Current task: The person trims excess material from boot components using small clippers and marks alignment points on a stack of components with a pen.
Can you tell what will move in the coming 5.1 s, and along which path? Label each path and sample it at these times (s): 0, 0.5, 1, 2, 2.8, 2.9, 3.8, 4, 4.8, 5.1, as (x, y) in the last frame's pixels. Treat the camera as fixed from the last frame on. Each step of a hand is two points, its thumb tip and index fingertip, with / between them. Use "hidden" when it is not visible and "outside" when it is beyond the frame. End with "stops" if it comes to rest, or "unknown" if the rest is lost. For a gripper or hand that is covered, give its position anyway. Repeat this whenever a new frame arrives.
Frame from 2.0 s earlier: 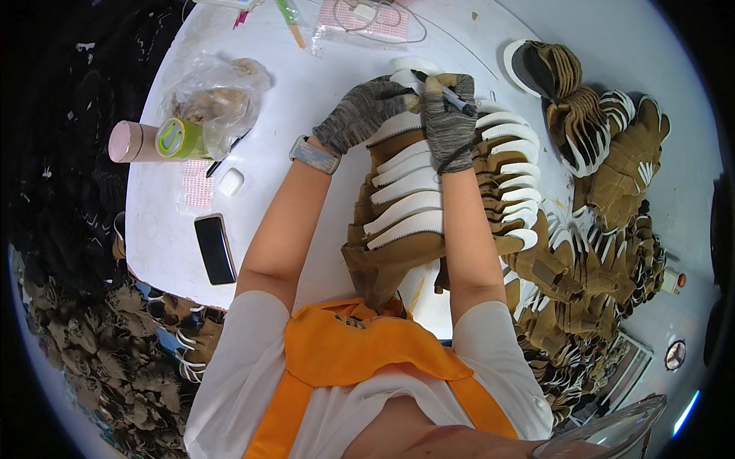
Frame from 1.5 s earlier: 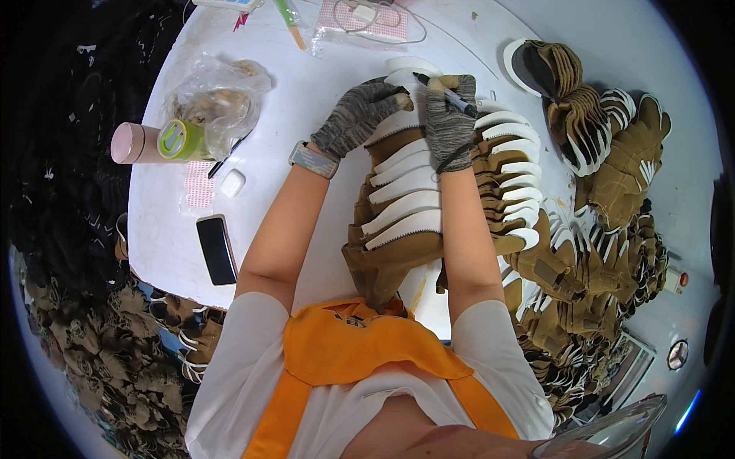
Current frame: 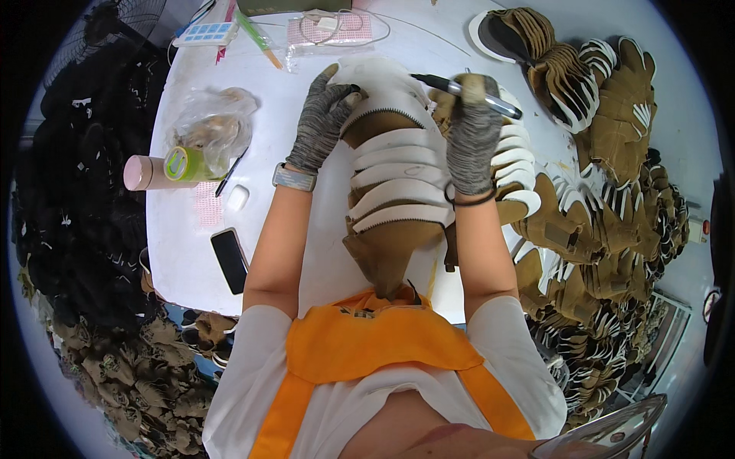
grey marker with black cap: (465, 94) (535, 216) (449, 307) (257, 177) stops
left hand: (354, 98)/(359, 91) (439, 218)/(445, 193) (405, 334)/(417, 320) (267, 195)/(272, 199) (386, 318)/(385, 310) (382, 319)/(381, 318) (399, 320)/(397, 315) (394, 320)/(393, 317) (400, 316)/(398, 314) (408, 323)/(406, 316)
right hand: (468, 79)/(455, 89) (550, 213)/(517, 215) (428, 329)/(433, 296) (400, 344)/(392, 335) (386, 331)/(388, 324) (391, 337)/(392, 330) (397, 335)/(400, 319) (401, 337)/(404, 320) (417, 335)/(420, 323) (403, 329)/(405, 311)

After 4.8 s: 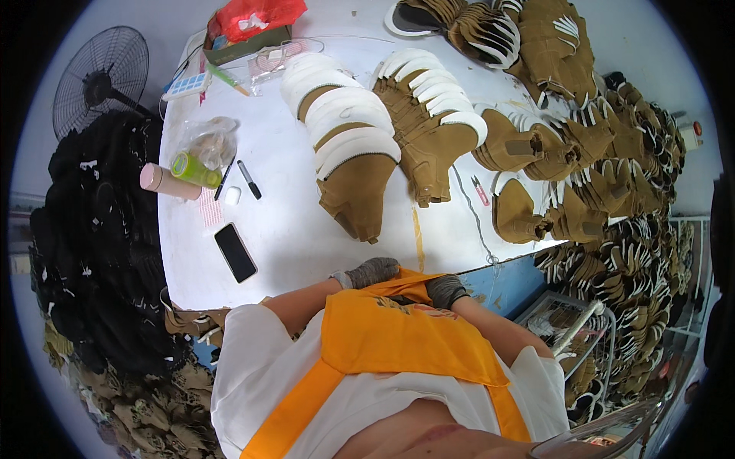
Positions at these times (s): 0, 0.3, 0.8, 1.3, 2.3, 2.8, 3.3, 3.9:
black marker: hidden hidden hidden (443, 208) (323, 50) (317, 53) (318, 53) (528, 80)
left hand: (397, 272)/(397, 274) (407, 277)/(406, 274) (396, 265)/(400, 269) (396, 252)/(405, 234) (275, 70)/(280, 72) (296, 69)/(296, 77) (296, 70)/(295, 78) (316, 62)/(320, 56)
right hand: (424, 294)/(425, 284) (407, 290)/(406, 273) (417, 291)/(417, 271) (453, 194)/(455, 193) (319, 47)/(319, 47) (309, 55)/(312, 52) (310, 52)/(313, 51) (535, 90)/(529, 79)

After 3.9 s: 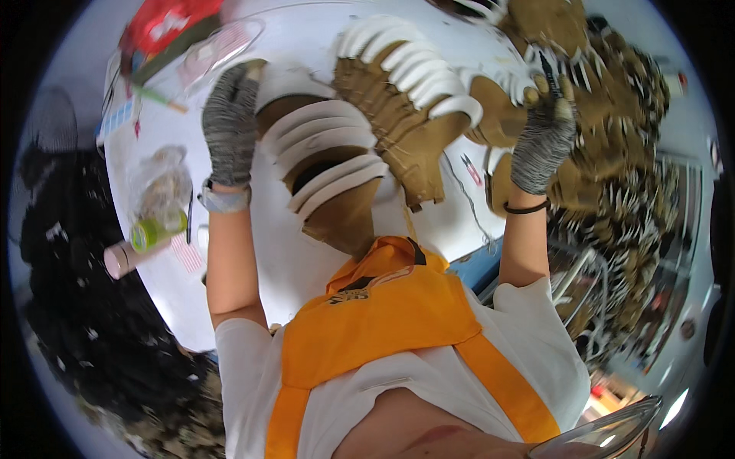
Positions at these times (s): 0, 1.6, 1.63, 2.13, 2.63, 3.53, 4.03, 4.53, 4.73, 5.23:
black marker: (550, 78) (495, 122) (496, 119) (497, 49) (462, 41) (454, 52) (432, 47) (511, 50) (512, 76) (509, 217)
left hand: (255, 80)/(259, 66) (427, 68)/(416, 60) (422, 56)/(413, 48) (355, 22)/(320, 36) (387, 36)/(359, 36) (383, 28)/(349, 38) (381, 29)/(349, 38) (409, 37)/(397, 18) (439, 97)/(434, 66) (415, 235)/(423, 206)
right hand: (560, 97)/(549, 74) (501, 129)/(497, 125) (502, 127)/(497, 123) (501, 49)/(496, 47) (467, 42)/(463, 41) (448, 49)/(448, 47) (423, 43)/(425, 41) (521, 53)/(511, 48) (522, 73)/(505, 64) (503, 221)/(499, 200)

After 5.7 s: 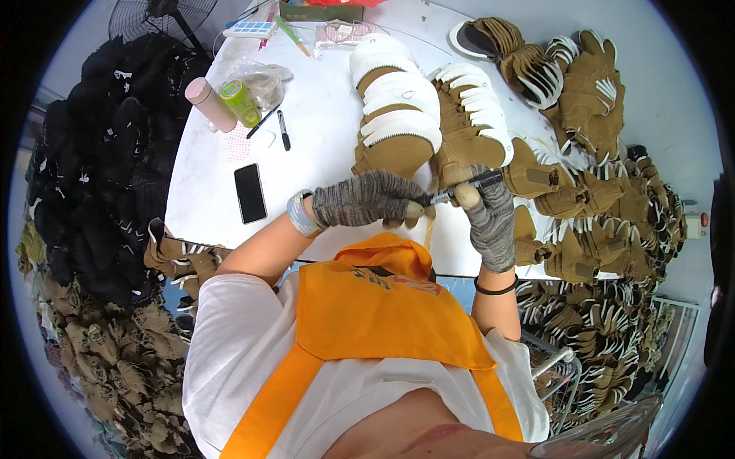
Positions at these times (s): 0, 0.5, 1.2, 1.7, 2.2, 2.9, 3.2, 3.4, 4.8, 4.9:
black marker: (459, 190) (437, 176) (429, 64) (403, 61) (451, 55) (458, 144) (470, 180) (463, 215) hidden hidden
left hand: (420, 211)/(426, 214) (403, 221)/(414, 222) (414, 198)/(417, 217) (407, 181)/(413, 197) (402, 178)/(409, 185) (421, 168)/(425, 159) (448, 200)/(448, 218) (438, 224)/(439, 216) (402, 256)/(401, 254) (399, 257)/(399, 256)
right hand: (458, 189)/(453, 181) (427, 180)/(420, 181) (418, 68)/(420, 61) (393, 63)/(394, 58) (442, 54)/(438, 54) (455, 142)/(449, 142) (465, 182)/(457, 182) (465, 214)/(461, 210) (428, 287)/(426, 281) (424, 291)/(426, 289)

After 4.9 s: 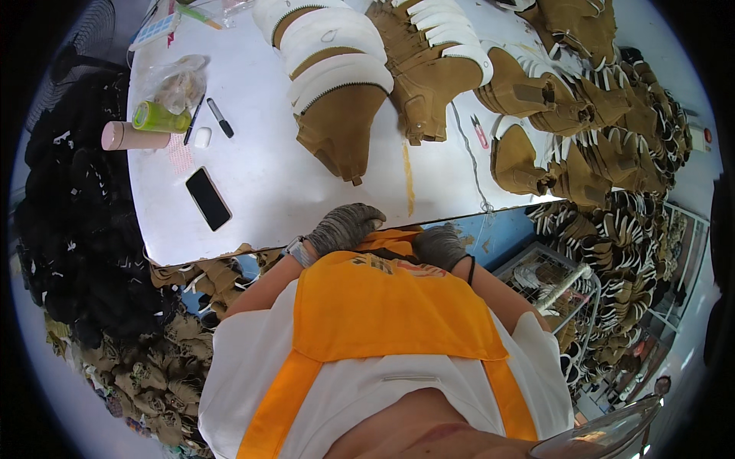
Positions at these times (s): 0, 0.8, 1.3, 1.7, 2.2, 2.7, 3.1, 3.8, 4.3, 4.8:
stack of brown boot uppers with wide white toe caps: (331, 67) (339, 52) (340, 18) (339, 12) outside (372, 7) stops
fanned stack of brown boot uppers with white edges: (431, 55) (430, 42) (427, 10) (432, 8) stops
single brown boot upper with white toe cap: (341, 119) (348, 93) (338, 43) (341, 57) (350, 47) (410, 104) (399, 130) (416, 176) (446, 179) (445, 186)
small pink thread clippers: (479, 132) (479, 132) (479, 132) (479, 132) (479, 132) (479, 132) (479, 132) (484, 111) (465, 137) (471, 137)
left hand: (376, 223)/(378, 218) (367, 124)/(346, 83) (316, 51)/(314, 25) (298, 109)/(292, 95) (312, 57)/(304, 52) (316, 58)/(309, 59) (394, 141)/(385, 128) (400, 178)/(381, 154) (439, 176)/(418, 151) (443, 183)/(420, 154)
right hand: (416, 248)/(418, 243) (410, 111)/(438, 95) (390, 83)/(408, 51) (368, 118)/(356, 84) (381, 98)/(381, 70) (442, 145)/(438, 123) (440, 179)/(431, 158) (481, 112)/(485, 109) (467, 145)/(454, 136) (471, 145)/(463, 132)

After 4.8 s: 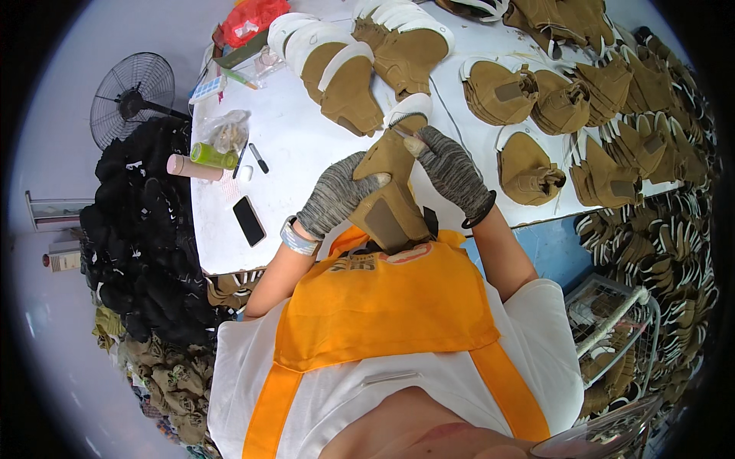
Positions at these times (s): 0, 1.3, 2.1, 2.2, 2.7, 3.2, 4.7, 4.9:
single brown boot upper with white toe cap: (388, 181) (318, 133) (332, 135) (333, 136) (318, 122) (341, 125) (296, 112) (287, 111)
small pink thread clippers: (408, 135) hidden (452, 174) (452, 174) hidden hidden (357, 161) (348, 158)
left hand: (388, 179)/(379, 163) (272, 153)/(294, 133) (298, 139)/(319, 115) (301, 139)/(319, 115) (287, 145)/(304, 124) (317, 144)/(326, 129) (244, 145)/(265, 120) (236, 148)/(261, 120)
right hand: (411, 142)/(415, 136) (434, 162)/(441, 146) (364, 136)/(369, 127) (366, 132)/(372, 128) (329, 153)/(326, 132) (342, 125)/(349, 117) (359, 160)/(350, 177) (346, 179)/(340, 183)

